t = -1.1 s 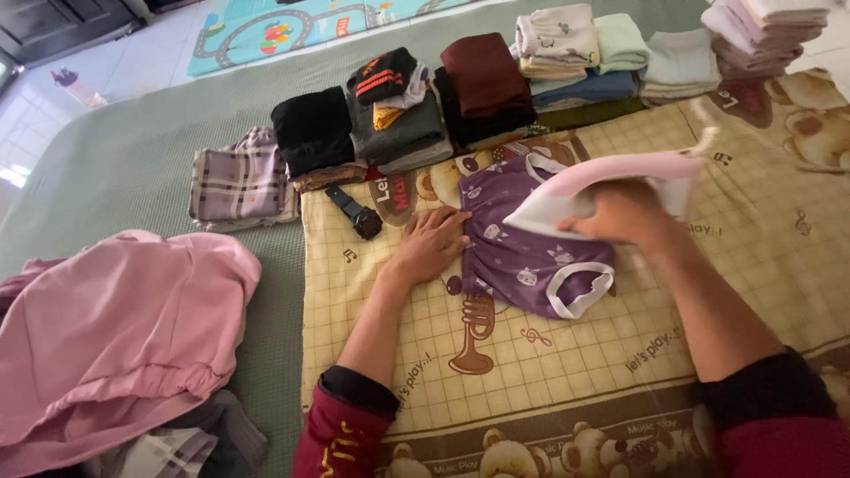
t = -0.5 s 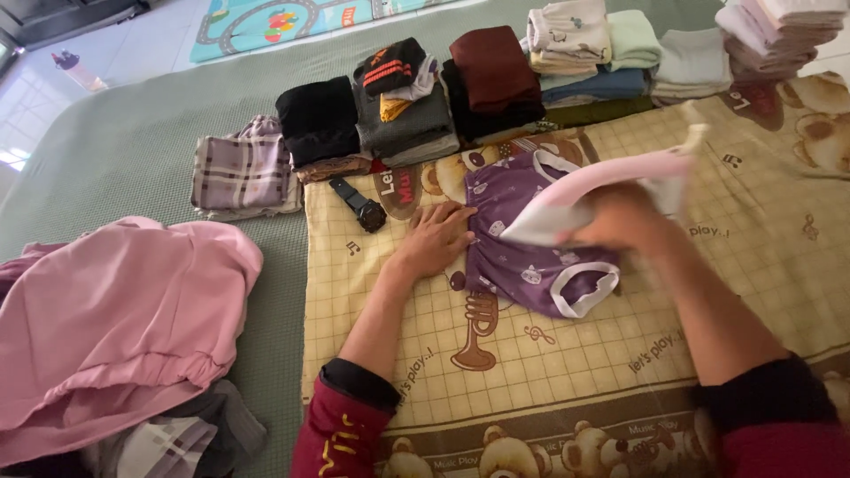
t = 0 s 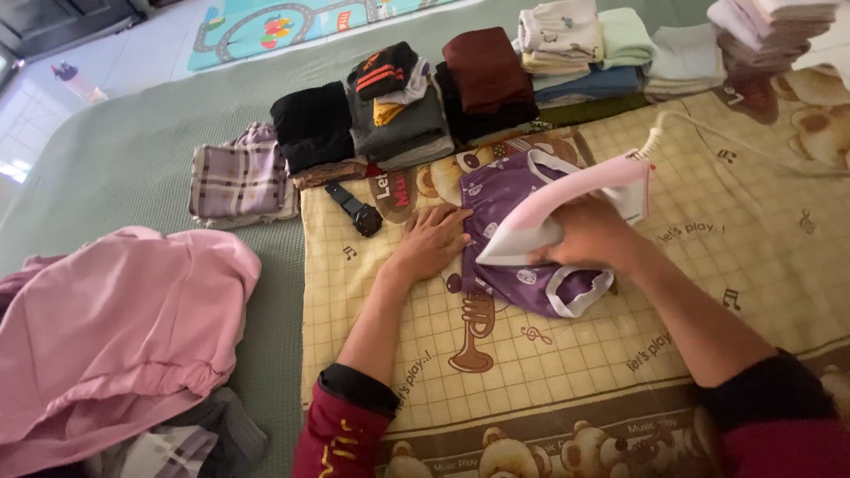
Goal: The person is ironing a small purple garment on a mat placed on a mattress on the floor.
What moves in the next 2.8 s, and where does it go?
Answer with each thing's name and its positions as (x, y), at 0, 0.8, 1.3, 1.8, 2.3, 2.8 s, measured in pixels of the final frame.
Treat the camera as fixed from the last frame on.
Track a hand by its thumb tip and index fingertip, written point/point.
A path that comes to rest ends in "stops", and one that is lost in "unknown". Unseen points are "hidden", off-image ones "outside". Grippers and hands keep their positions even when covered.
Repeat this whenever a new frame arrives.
pink and white clothes iron: (568, 212) (603, 195) (595, 200) (647, 177) (615, 187) (583, 205)
right hand: (533, 259)/(553, 213) (556, 235)/(590, 195) (553, 245)/(581, 212) (588, 209)/(628, 177) (568, 226)/(606, 184) (547, 250)/(563, 211)

